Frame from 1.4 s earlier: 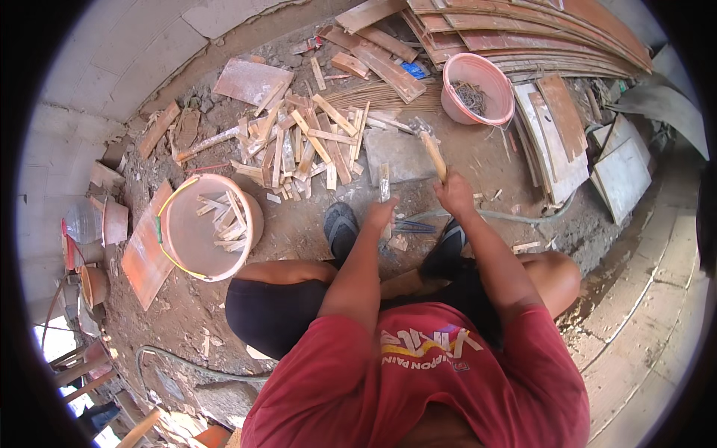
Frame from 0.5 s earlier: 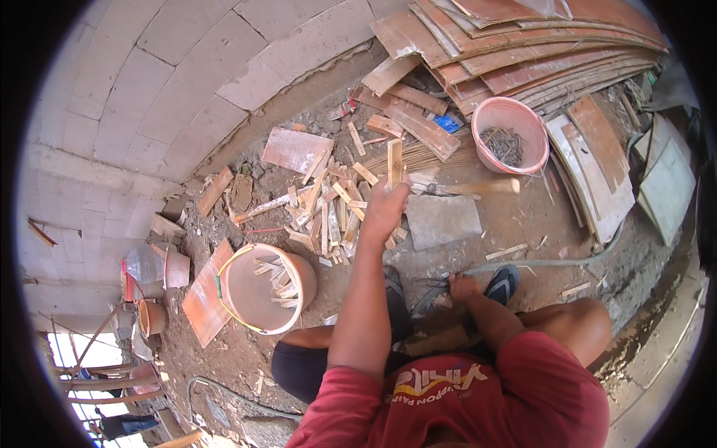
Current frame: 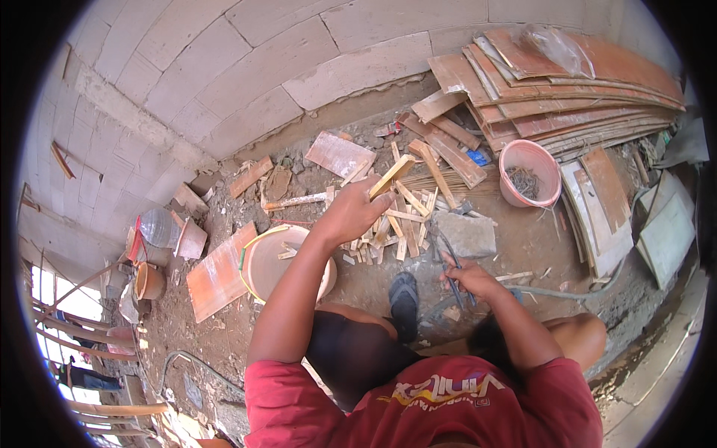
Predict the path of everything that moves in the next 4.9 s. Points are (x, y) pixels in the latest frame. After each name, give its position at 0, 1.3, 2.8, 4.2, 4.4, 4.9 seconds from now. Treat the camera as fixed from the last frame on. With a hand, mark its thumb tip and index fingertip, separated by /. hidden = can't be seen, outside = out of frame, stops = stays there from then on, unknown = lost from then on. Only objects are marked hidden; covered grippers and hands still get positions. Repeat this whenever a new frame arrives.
long metal pincers: (447, 260) (481, 249) (467, 280) (551, 164) (500, 223) (447, 270)
paint-stained wooden slat: (383, 183) (447, 219) (428, 259) (395, 222) (392, 214) (402, 222)
left hand: (393, 195)/(388, 186) (126, 320)/(140, 324) (414, 269)/(420, 249) (404, 234)/(404, 227) (402, 225)/(402, 219) (402, 240)/(413, 223)
right hand: (447, 271)/(442, 256) (484, 284)/(483, 277) (472, 307)/(468, 303) (561, 174)/(564, 162) (498, 233)/(491, 219) (452, 292)/(441, 272)

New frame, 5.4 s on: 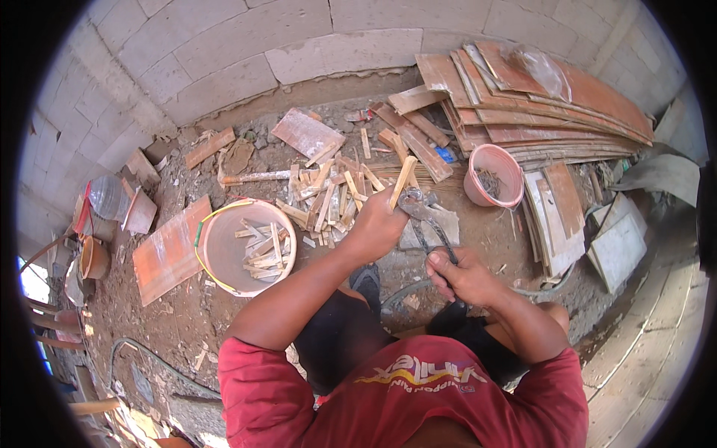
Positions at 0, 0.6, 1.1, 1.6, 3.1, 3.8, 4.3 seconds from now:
long metal pincers: (434, 234) (445, 246) (469, 258) (510, 272) (430, 233) (445, 190) (444, 220)
paint-stained wooden slat: (398, 190) (406, 202) (421, 233) (378, 242) (334, 197) (381, 208) (391, 245)
left hand: (411, 208)/(413, 200) (403, 219)/(411, 197) (404, 246)/(417, 221) (361, 246)/(371, 233) (324, 166)/(337, 155) (335, 176)/(320, 145) (389, 251)/(388, 258)
right hand: (431, 255)/(432, 275) (452, 261)/(431, 260) (472, 279)/(480, 294) (524, 264)/(534, 262) (418, 258)/(414, 265) (433, 211)/(437, 216) (439, 240)/(444, 237)

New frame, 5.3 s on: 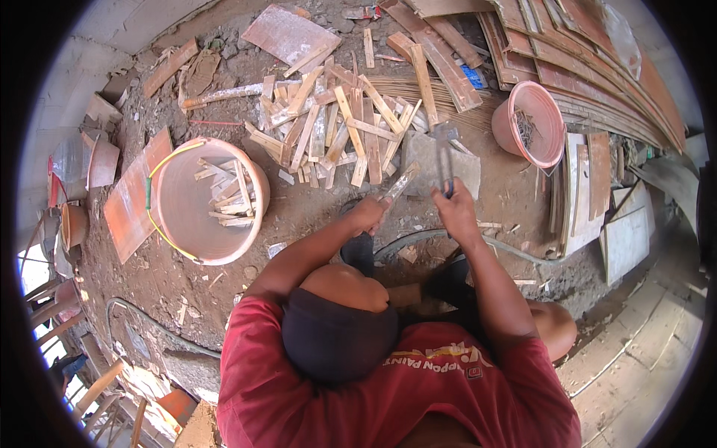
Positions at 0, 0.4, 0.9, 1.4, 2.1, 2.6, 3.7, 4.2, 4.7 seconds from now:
long metal pincers: (445, 168) (434, 170) (443, 179) (448, 214) (441, 256) (449, 261) (498, 286) (455, 263) (412, 225)
paint-stained wooden slat: (392, 193) (393, 192) (394, 190) (383, 179) (387, 186) (393, 199) (408, 229) (402, 204) (385, 178)
left hand: (389, 201)/(387, 211) (390, 200)/(387, 209) (393, 201)/(389, 207) (376, 190)/(386, 201) (372, 214)/(373, 192) (371, 218)/(367, 204) (384, 241)/(387, 228) (393, 232)/(393, 221) (390, 214)/(389, 210)
right hand: (438, 191)/(446, 198) (426, 197)/(435, 200) (439, 202)/(439, 203) (449, 232)/(444, 233) (446, 280)/(430, 241) (453, 284)/(439, 248) (485, 293)/(482, 296) (445, 273)/(445, 292) (400, 239)/(397, 259)

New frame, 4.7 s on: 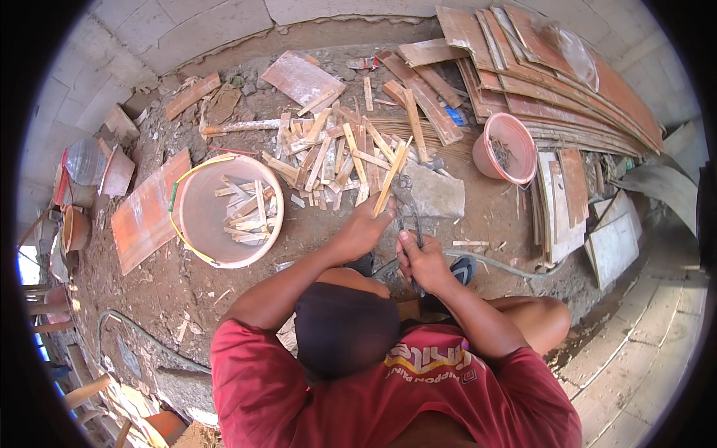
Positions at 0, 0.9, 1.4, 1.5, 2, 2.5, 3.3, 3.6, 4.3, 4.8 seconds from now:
long metal pincers: (410, 222) (449, 205) (446, 191) (456, 197) (480, 206) (457, 244) (427, 224) (411, 220) (466, 218) (535, 172)
paint-stained wooden slat: (388, 186) (396, 196) (397, 193) (403, 200) (417, 209) (405, 200) (395, 181) (384, 177) (403, 218) (348, 174)
left hand: (392, 213)/(391, 212) (389, 220)/(389, 216) (391, 224)/(391, 218) (392, 227)/(392, 219) (403, 230)/(403, 220) (400, 224)/(401, 217) (396, 207)/(396, 200) (389, 206)/(390, 202) (384, 229)/(383, 219) (351, 193)/(341, 177)
right hand: (401, 233)/(399, 252) (471, 226)/(459, 197) (473, 205)/(477, 198) (482, 207)/(487, 200) (504, 214)/(505, 201) (463, 250)/(440, 250) (419, 232)/(421, 257) (405, 226)/(398, 246) (495, 222)/(493, 218) (541, 184)/(544, 189)

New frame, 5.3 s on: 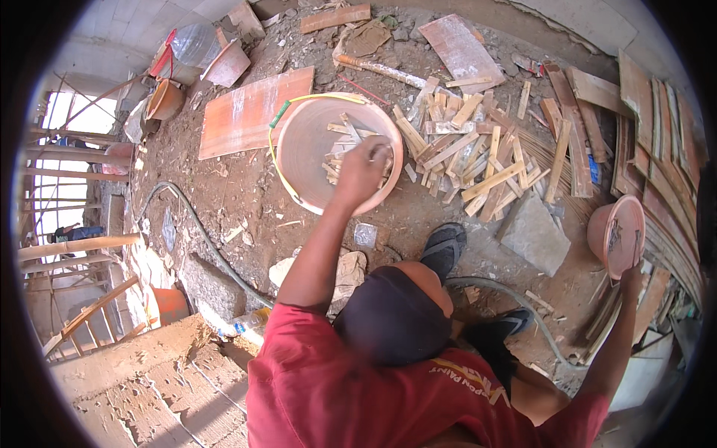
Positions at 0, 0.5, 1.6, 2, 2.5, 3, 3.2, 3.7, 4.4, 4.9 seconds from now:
long metal pincers: (636, 253) (497, 288) (530, 218) (533, 217) (533, 257) (517, 265) (518, 262) (518, 255) stops
short pale wooden slat: hidden (380, 147) (481, 187) (488, 225) (499, 214) (504, 216) (504, 217) (507, 219) (505, 223) (499, 216)
left hand: (391, 150)/(391, 143) (383, 161)/(369, 156) (470, 179)/(473, 179) (484, 230)/(484, 216) (493, 223)/(495, 209) (500, 225)/(497, 225) (501, 225)/(498, 225) (501, 227)/(497, 228) (501, 234)/(491, 238) (494, 223)/(489, 218)
right hand: (630, 271)/(640, 260) (496, 294)/(503, 291) (504, 231)/(500, 236) (520, 242)/(517, 242) (526, 269)/(521, 259) (513, 282)/(521, 257) (518, 285)/(524, 252) (522, 283)/(528, 250) (511, 265)/(522, 272) (510, 257)/(517, 267)

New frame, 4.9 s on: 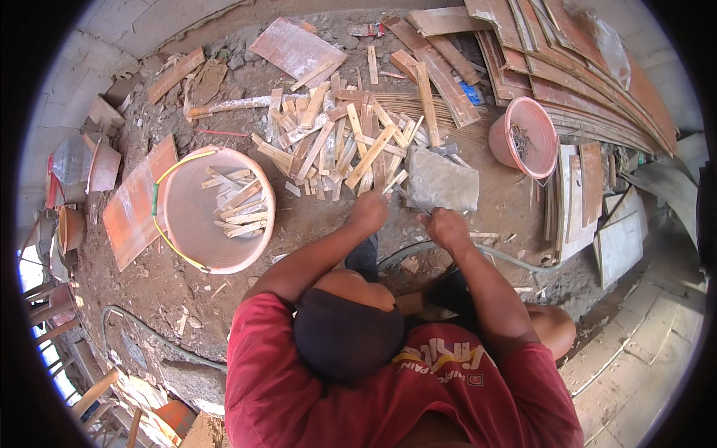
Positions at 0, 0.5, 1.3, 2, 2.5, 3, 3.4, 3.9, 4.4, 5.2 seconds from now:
long metal pincers: (429, 212) (439, 222) (429, 180) (568, 136) (476, 248) (451, 265) (433, 261) (445, 208) (473, 188) (449, 187)
short pale wooden slat: (390, 187) (378, 173) (384, 203) hidden hidden hidden hidden hidden hidden hidden
wide brown wooden slat: hidden hidden hidden hidden (243, 193) (210, 188) (235, 187) (373, 206) (399, 194) (399, 195)
left hand: (389, 196)/(383, 193) (374, 178)/(376, 189) (389, 193)/(394, 210) (352, 148)/(345, 140) (235, 193)/(230, 184) (213, 193)/(209, 184) (210, 189)/(216, 174) (305, 195)/(323, 170) (377, 201)/(377, 207) (375, 202)/(371, 215)
right hand: (421, 217)/(434, 221) (443, 232)/(444, 230) (411, 192)/(414, 202) (552, 150)/(553, 164) (472, 252)/(476, 258) (452, 282)/(456, 279) (414, 247)/(407, 253) (427, 218)/(435, 223) (463, 210)/(467, 199) (422, 216)/(436, 213)

